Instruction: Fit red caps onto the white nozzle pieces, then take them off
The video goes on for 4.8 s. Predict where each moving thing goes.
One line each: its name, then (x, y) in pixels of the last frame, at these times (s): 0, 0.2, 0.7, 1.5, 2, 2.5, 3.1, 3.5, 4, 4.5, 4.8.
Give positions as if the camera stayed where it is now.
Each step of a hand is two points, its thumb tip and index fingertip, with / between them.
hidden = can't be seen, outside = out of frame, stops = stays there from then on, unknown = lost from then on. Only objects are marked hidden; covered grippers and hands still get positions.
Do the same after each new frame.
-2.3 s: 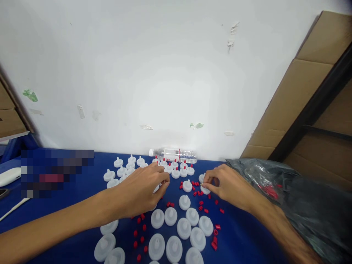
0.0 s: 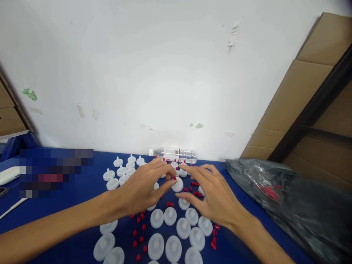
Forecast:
white nozzle piece: (178, 185) (181, 190) (192, 180) (221, 192) (218, 195) stops
white nozzle piece: hidden hidden hidden (156, 172) (167, 180) (182, 198) (209, 167) (224, 169) (223, 179) (226, 188) (226, 188)
white nozzle piece: hidden hidden hidden hidden hidden hidden hidden (154, 177) (157, 174) (168, 180) (180, 189)
left hand: (174, 181)/(174, 182) (175, 186)/(174, 188) (163, 181)/(163, 190) (158, 179)/(154, 180) (164, 175)/(163, 179) (170, 191)/(167, 196) (172, 196)/(173, 197) (153, 169)/(154, 170) (158, 167)/(155, 171) (169, 173)/(164, 178) (177, 184)/(173, 188)
right hand: (180, 193)/(179, 169) (176, 195)/(173, 183) (188, 180)/(185, 175) (219, 188)/(219, 189) (209, 165)/(209, 168) (172, 199)/(174, 193) (206, 165)/(207, 166) (224, 164)/(223, 166) (229, 176)/(226, 178) (216, 159)/(215, 162) (176, 194)/(175, 180)

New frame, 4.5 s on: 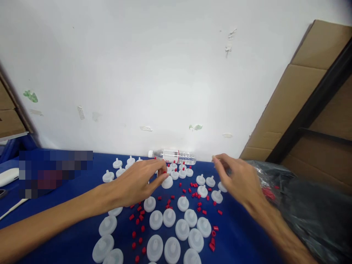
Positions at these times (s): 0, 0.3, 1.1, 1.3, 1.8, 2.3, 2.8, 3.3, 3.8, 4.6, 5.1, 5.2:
white nozzle piece: (167, 182) (179, 190) (223, 164) (219, 171) (218, 180) (217, 180) (217, 180) (217, 180) (217, 180) hidden hidden hidden
white nozzle piece: hidden hidden hidden (162, 174) (160, 182) (178, 197) (220, 162) (228, 175) (228, 185) stops
white nozzle piece: hidden hidden hidden hidden hidden hidden hidden (157, 169) (159, 179) (182, 189) (209, 168) (210, 165)
left hand: (167, 174)/(163, 180) (175, 185)/(172, 189) (166, 181)/(166, 186) (160, 173)/(166, 169) (158, 176)/(160, 178) (172, 186)/(166, 193) (169, 183)/(161, 191) (157, 172)/(162, 165) (156, 172)/(159, 177) (168, 184)/(161, 199) (164, 182)/(167, 185) (159, 172)/(163, 172)
right hand: (214, 161)/(213, 163) (175, 195)/(174, 181) (219, 163)/(220, 164) (221, 167)/(219, 169) (215, 165)/(216, 173) (168, 202)/(169, 187) (214, 160)/(211, 158) (229, 170)/(229, 171) (224, 163)/(227, 172) (185, 191)/(182, 185) (207, 166)/(206, 166) (209, 166)/(207, 165)

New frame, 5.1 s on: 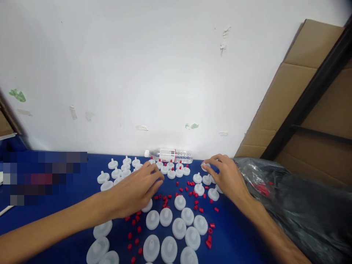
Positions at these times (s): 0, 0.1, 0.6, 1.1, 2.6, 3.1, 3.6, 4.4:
white nozzle piece: (206, 166) (207, 163) (202, 171) (201, 173) hidden hidden hidden hidden
white nozzle piece: (152, 162) (152, 162) (151, 162) (151, 163) (178, 189) (193, 169) (185, 177) (181, 183)
left hand: (160, 181)/(163, 184) (156, 171)/(160, 171) (148, 166)/(154, 161) (150, 164)/(155, 160) (170, 186)/(168, 188) (163, 175)/(158, 188) (163, 187)/(167, 189) (157, 163)/(158, 164)
right hand: (204, 164)/(203, 164) (205, 164)/(203, 164) (204, 168)/(201, 169) (206, 165)/(203, 166) (174, 193)/(170, 183) (194, 171)/(187, 164) (187, 177)/(183, 177) (190, 173)/(185, 174)

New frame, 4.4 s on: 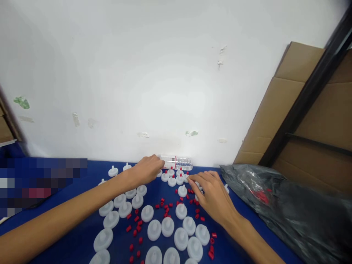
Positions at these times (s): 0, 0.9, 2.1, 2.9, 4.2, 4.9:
white nozzle piece: (159, 173) (191, 185) (207, 170) (191, 202) (190, 205) (190, 205)
white nozzle piece: hidden hidden hidden (172, 173) (190, 185) (206, 170)
left hand: (158, 170)/(159, 171) (180, 179)/(181, 186) (179, 187)/(170, 194) (172, 179)/(177, 171) (190, 176)/(184, 180) (182, 174)/(171, 184)
right hand: (191, 181)/(187, 182) (188, 186)/(186, 180) (203, 170)/(202, 166) (189, 197)/(190, 201) (185, 193)/(185, 175) (202, 171)/(200, 166)

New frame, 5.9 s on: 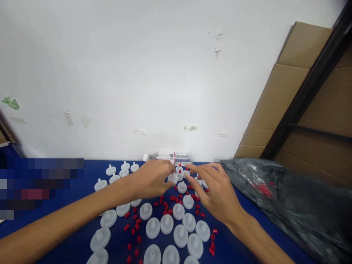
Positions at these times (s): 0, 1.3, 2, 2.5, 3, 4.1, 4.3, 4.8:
white nozzle piece: (173, 178) hidden hidden (163, 187) stops
white nozzle piece: hidden hidden hidden hidden (169, 174) (201, 169) (196, 173) (175, 164)
left hand: (174, 183)/(174, 176) (183, 171)/(175, 184) (187, 179)/(183, 180) (162, 170)/(162, 173) (167, 171)/(176, 171) (186, 183)/(175, 192) (185, 190)/(181, 185) (168, 163)/(169, 166)
right hand: (190, 177)/(185, 168) (190, 180)/(184, 172) (184, 186)/(185, 167) (193, 175)/(188, 165) (192, 176)/(186, 171) (200, 170)/(195, 164) (193, 176)/(190, 163) (193, 173)/(192, 157)

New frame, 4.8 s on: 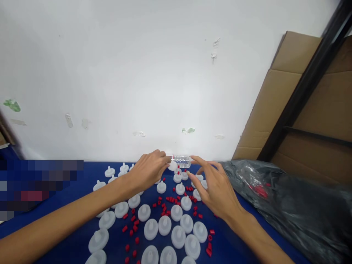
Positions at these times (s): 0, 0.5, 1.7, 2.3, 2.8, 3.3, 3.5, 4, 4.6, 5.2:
white nozzle piece: (173, 166) (164, 177) hidden hidden hidden hidden hidden hidden hidden hidden
white nozzle piece: hidden hidden (175, 182) (177, 177) (186, 182) (201, 170) (193, 179) (187, 181) (172, 181) (171, 180)
left hand: (167, 165)/(168, 167) (163, 168)/(166, 173) (175, 179)/(178, 179) (177, 174)/(181, 177) (173, 175)/(177, 177) (175, 186)/(174, 194) (179, 193)/(181, 186) (181, 176)/(182, 180) (171, 175)/(173, 178) (173, 163)/(177, 163)
right hand: (190, 174)/(190, 158) (190, 177)/(183, 167) (188, 180)/(181, 176) (185, 183)/(180, 173) (182, 186)/(179, 178) (199, 170)/(195, 166) (187, 181)/(188, 166) (182, 186)/(184, 165) (189, 180)/(183, 172) (181, 167)/(182, 161)

